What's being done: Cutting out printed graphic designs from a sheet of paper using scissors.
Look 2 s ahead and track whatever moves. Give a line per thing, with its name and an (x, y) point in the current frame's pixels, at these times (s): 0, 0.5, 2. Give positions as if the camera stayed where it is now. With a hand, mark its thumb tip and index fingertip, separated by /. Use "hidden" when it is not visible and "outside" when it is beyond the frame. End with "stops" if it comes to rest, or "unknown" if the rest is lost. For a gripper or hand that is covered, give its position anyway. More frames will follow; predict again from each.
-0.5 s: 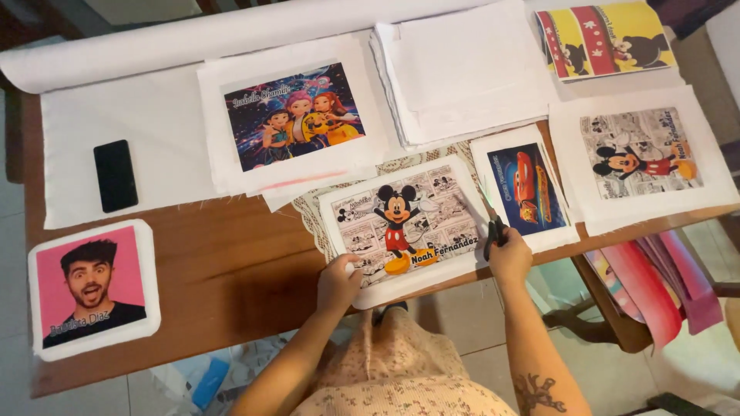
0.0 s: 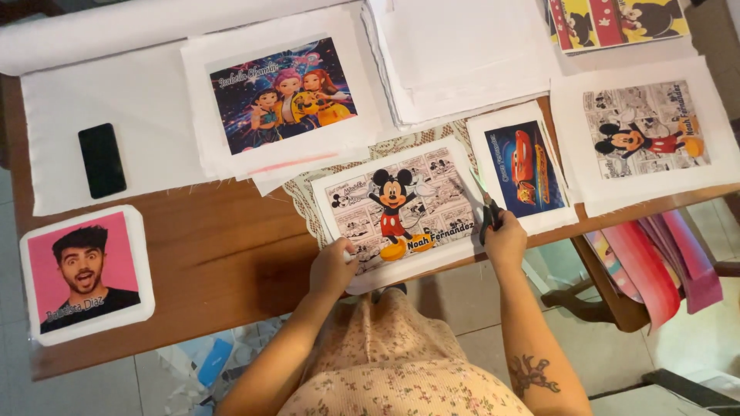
left hand: (358, 261)/(352, 253) (357, 262)/(353, 256) (339, 272)/(362, 256)

